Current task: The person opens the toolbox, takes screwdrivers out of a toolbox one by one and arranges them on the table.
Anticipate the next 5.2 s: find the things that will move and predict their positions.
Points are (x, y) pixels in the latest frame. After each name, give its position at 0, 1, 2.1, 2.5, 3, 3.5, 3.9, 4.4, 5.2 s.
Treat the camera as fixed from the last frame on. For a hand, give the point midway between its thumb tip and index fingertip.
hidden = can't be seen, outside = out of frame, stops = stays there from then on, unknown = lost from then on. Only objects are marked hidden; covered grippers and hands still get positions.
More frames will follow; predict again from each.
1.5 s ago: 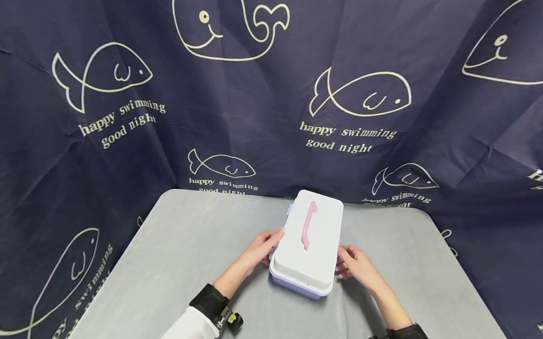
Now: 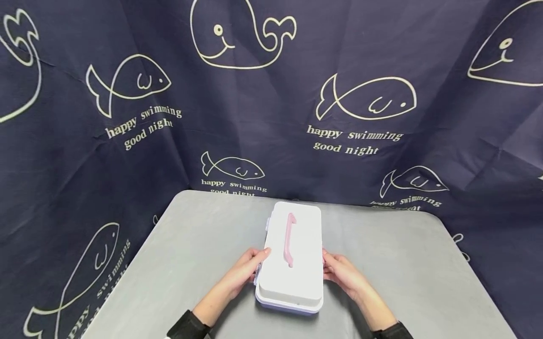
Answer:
left hand: (264, 258) (264, 257) (263, 257) (263, 256) (263, 257) (263, 256) (266, 242) (289, 242) (271, 237)
right hand: (316, 261) (317, 259) (326, 255) (331, 259) (328, 260) (319, 256) stops

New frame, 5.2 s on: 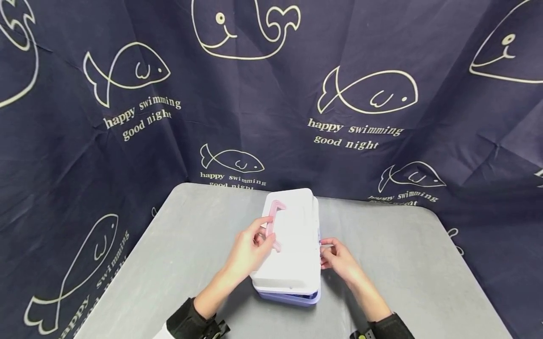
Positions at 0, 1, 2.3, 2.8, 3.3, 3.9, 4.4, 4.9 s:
white and lavender toolbox with pink handle: (288, 248) (285, 245) (271, 245) (266, 244) (263, 245) (261, 246) stops
left hand: (271, 230) (254, 230) (213, 233) (206, 232) (197, 235) (199, 238) (204, 252) (203, 251)

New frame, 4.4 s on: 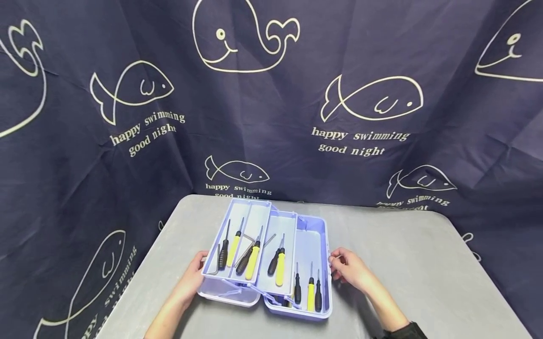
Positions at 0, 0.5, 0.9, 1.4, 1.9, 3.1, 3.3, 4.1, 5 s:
yellow-handled screwdriver: (235, 243) (235, 243) (235, 243) (235, 243) (235, 243) (228, 248) (228, 248) (243, 234) (350, 248)
left hand: (211, 264) (210, 264) (195, 254) (205, 261) stops
right hand: (328, 263) (327, 264) (327, 264) (314, 245) (247, 232) (222, 249) (222, 248) (237, 240) (345, 248)

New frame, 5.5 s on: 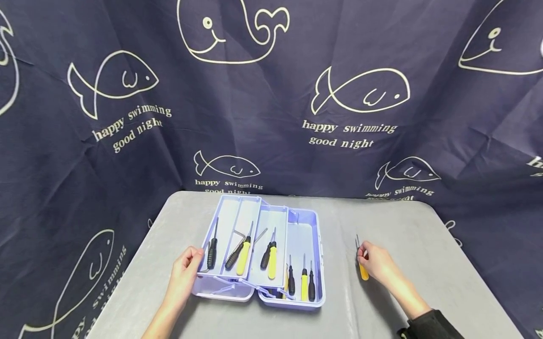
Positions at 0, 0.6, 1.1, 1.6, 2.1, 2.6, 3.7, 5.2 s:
right hand: (359, 260) (363, 264) (369, 266) (366, 261) (339, 242) (302, 226) (207, 244) (209, 247)

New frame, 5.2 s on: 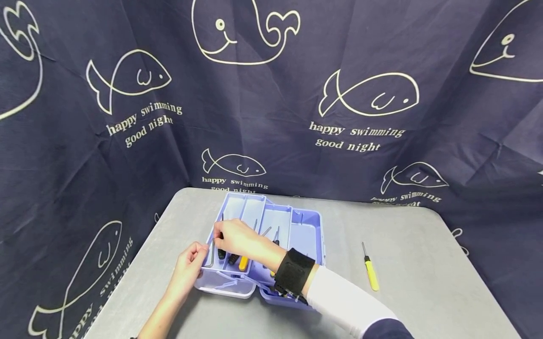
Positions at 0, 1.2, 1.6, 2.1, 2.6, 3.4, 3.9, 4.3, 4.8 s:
black screwdriver with ribbed handle: (221, 239) (276, 232) (303, 231) (335, 240) (365, 251) (375, 266) stops
right hand: (213, 243) (270, 233) (299, 236) (332, 246) (362, 257) (375, 270) (378, 275) stops

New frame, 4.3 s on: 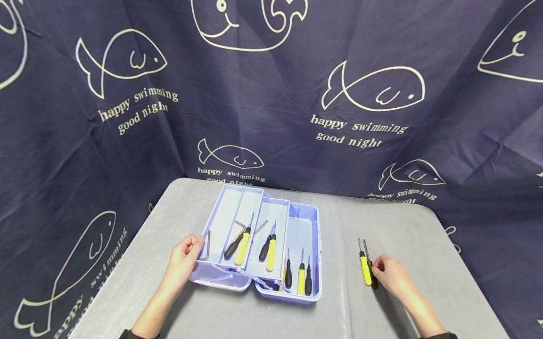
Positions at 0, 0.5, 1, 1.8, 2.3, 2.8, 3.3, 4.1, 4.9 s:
right hand: (374, 271) (374, 271) (373, 269) (359, 252) (326, 230) (273, 219) (222, 243) (223, 250) (229, 239)

